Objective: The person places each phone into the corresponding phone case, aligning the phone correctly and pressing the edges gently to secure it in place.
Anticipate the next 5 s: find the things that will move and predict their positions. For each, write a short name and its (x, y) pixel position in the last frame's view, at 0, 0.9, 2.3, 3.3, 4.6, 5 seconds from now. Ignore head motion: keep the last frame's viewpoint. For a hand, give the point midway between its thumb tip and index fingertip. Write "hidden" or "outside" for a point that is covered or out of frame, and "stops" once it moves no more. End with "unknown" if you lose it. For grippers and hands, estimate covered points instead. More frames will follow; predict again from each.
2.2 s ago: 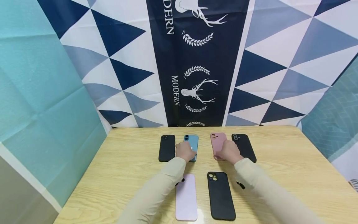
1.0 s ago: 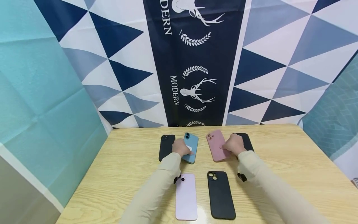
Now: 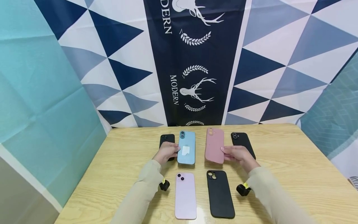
pink phone case: (215, 146) (207, 148) (198, 154) (195, 149) (199, 148) (199, 148)
left hand: (186, 147) (187, 151) (194, 156) (194, 151) (198, 160) (197, 161)
right hand: (226, 149) (220, 151) (212, 155) (205, 167) (209, 165) (208, 164)

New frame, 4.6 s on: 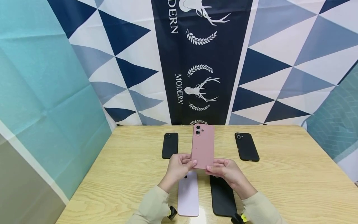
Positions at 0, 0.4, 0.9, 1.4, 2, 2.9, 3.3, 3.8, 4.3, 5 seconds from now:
pink phone case: (203, 147) (202, 147) (207, 154) (206, 163) (202, 166) (202, 171) (203, 175) (200, 175) (195, 161) (200, 162)
left hand: (202, 159) (200, 159) (203, 166) (205, 169) (202, 156) (202, 160) (203, 159) (199, 155) (190, 142) (193, 151)
right hand: (212, 164) (211, 163) (220, 146) (219, 154) (214, 155) (216, 150) (214, 152) (211, 152) (209, 165) (213, 166)

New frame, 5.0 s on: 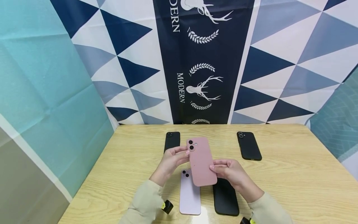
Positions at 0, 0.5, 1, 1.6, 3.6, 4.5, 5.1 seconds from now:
pink phone case: (201, 161) (206, 145) (210, 143) (211, 143) (213, 137) stops
lilac phone: (190, 192) (190, 192) (190, 192) (190, 192) hidden (193, 188) (196, 178)
black phone case: (226, 194) (226, 194) (226, 194) (226, 194) (225, 190) (227, 195) (219, 181)
left hand: (195, 150) (197, 160) (196, 166) (198, 165) unknown
right hand: (215, 165) (217, 149) (219, 147) (222, 149) (231, 190) (238, 188) (232, 178)

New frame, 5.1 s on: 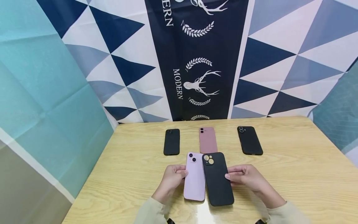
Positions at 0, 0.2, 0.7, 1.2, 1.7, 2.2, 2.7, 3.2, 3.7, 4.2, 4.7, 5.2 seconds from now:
black phone case: (218, 179) (211, 177) (207, 173) (205, 172) (205, 171) (204, 171) (198, 164) (199, 164) (203, 159) (204, 161) (211, 174) (209, 177)
left hand: (194, 171) (197, 169) (198, 166) (200, 167) (200, 165) (201, 165) (196, 161) (198, 162) (205, 172) (206, 176) (212, 187) (210, 181)
right hand: (231, 176) (225, 174) (223, 171) (220, 169) (219, 167) (218, 168) (215, 180) (214, 179) (216, 175) (216, 170) (222, 168) (220, 170)

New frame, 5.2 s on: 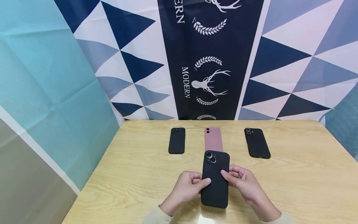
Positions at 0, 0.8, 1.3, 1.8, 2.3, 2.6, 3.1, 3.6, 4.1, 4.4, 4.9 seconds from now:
black phone case: (215, 179) (212, 180) (215, 188) (212, 188) (211, 191) (213, 194) (215, 195) (213, 196) (211, 195) (209, 191) (204, 179)
left hand: (216, 183) (211, 174) (214, 180) (209, 173) (208, 174) (211, 178) (212, 173) (209, 171) (206, 169) (203, 163) (197, 155)
right hand: (226, 172) (224, 169) (228, 176) (224, 176) (224, 166) (225, 169) (226, 169) (223, 171) (221, 171) (220, 171) (219, 178)

